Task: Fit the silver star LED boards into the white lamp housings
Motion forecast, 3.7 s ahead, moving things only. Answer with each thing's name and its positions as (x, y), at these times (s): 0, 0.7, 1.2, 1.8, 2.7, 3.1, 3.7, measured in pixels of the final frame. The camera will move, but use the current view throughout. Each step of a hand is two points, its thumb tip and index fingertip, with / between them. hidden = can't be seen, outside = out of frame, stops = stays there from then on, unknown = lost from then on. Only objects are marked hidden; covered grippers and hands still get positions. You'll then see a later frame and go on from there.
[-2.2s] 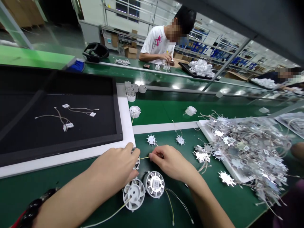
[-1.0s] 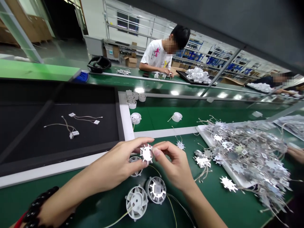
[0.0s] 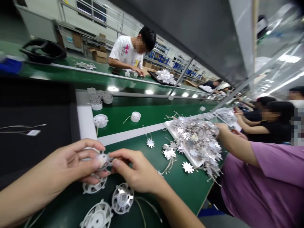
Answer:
silver star LED board: (104, 161) (103, 166) (104, 170) (104, 167) (98, 180) (97, 182) (100, 181)
left hand: (108, 159)/(101, 151) (113, 165)/(106, 160) (111, 170)/(106, 162) (100, 183)/(108, 159) (87, 194)/(102, 173) (90, 193)/(97, 181) (90, 193)/(100, 175)
right hand: (111, 163)/(105, 162) (105, 168)/(104, 173) (106, 172)/(108, 177) (104, 164)/(110, 174) (106, 176)/(116, 184) (105, 176)/(114, 184) (112, 171)/(115, 180)

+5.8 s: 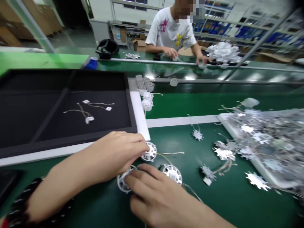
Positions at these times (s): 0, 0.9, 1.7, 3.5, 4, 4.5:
white round lamp housing: (126, 180) (128, 179) (119, 186) (117, 185) (113, 190) (100, 194)
silver star LED board: (208, 172) (208, 172) (208, 172) hidden hidden (167, 153)
right hand: (132, 198)/(135, 203) (149, 191)/(135, 193) (134, 179)/(132, 192) unknown

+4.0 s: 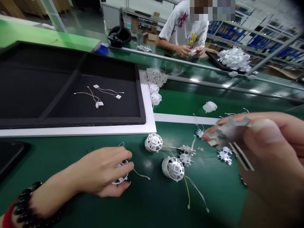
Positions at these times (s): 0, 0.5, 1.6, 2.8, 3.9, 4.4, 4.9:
white round lamp housing: (120, 172) (114, 170) (115, 175) hidden (118, 172) stops
silver star LED board: hidden (181, 142) (125, 162) (124, 166) (119, 171) stops
left hand: (124, 175)/(129, 170) (118, 165)/(129, 156) (119, 155)/(130, 153) (124, 163)/(123, 165) (117, 181)/(118, 164) (116, 179)/(120, 161) (113, 177)/(119, 160)

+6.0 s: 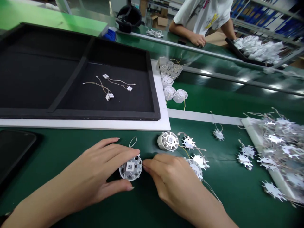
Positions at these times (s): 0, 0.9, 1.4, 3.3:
white round lamp housing: (168, 142) (168, 142) (168, 142) (148, 151)
white round lamp housing: (131, 168) (133, 166) (135, 184) hidden
white lamp housing with LED board: (194, 170) (184, 175) (171, 172) (137, 178)
silver star LED board: (170, 140) (170, 140) (170, 140) (149, 150)
silver star LED board: (131, 167) (134, 165) (136, 183) hidden
left hand: (135, 182)/(139, 158) (130, 177)/(144, 161) (121, 189)/(147, 189) (116, 171)/(131, 178)
right hand: (153, 165)/(143, 172) (186, 181)/(175, 161) (173, 184)/(164, 157) (133, 187)/(136, 158)

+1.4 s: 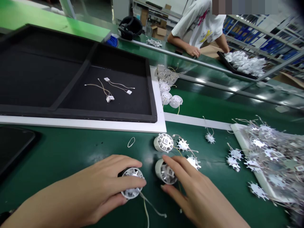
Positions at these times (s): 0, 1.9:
white round lamp housing: (164, 143) (145, 152)
white lamp housing with LED board: (166, 172) (135, 175)
silver star LED board: (165, 142) (145, 151)
left hand: (118, 188)/(143, 187) (116, 167)/(129, 174)
right hand: (168, 183)/(160, 157) (130, 186)/(134, 158)

